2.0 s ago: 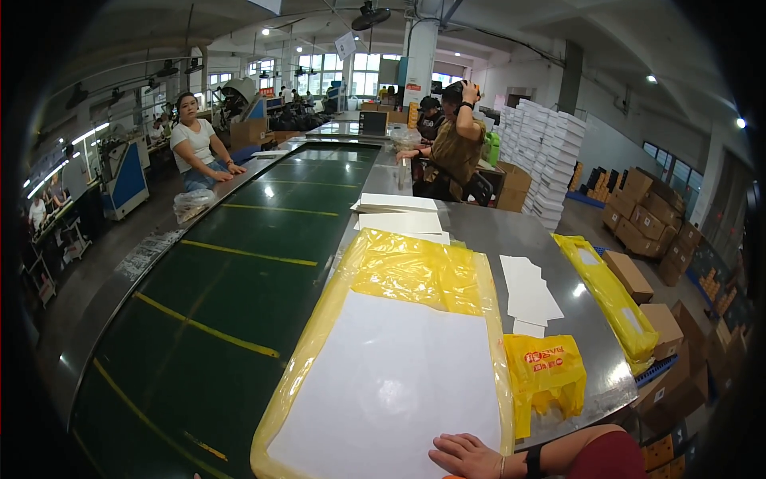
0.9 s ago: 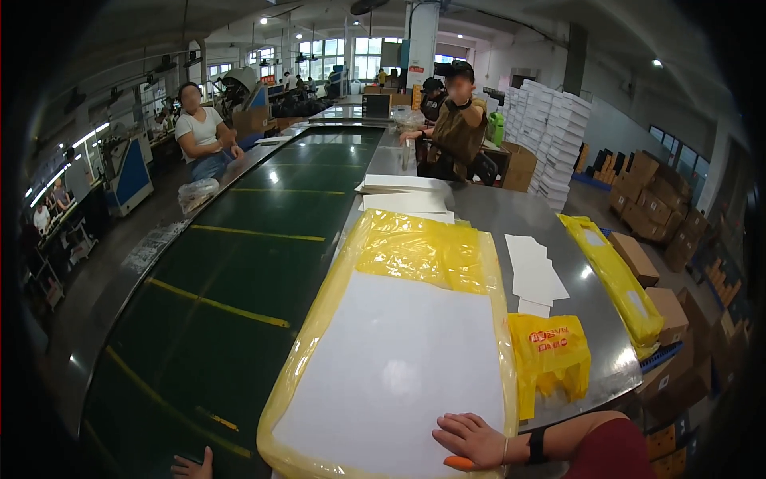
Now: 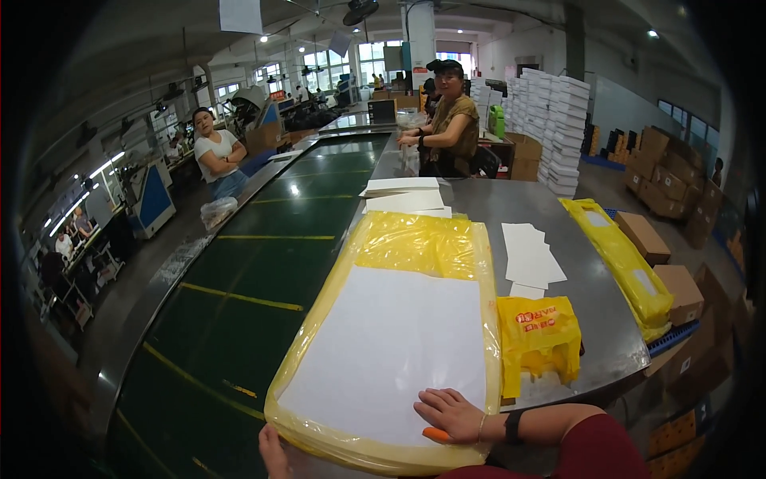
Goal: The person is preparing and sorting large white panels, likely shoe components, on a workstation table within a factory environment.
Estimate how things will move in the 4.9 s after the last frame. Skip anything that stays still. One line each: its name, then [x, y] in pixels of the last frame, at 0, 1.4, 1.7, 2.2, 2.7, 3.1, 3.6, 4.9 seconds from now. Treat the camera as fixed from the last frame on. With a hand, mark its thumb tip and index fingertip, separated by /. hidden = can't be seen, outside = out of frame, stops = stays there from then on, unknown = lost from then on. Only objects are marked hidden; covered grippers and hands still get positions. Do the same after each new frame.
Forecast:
left hand: [269, 426]/[272, 420] [297, 429]/[272, 423] stops

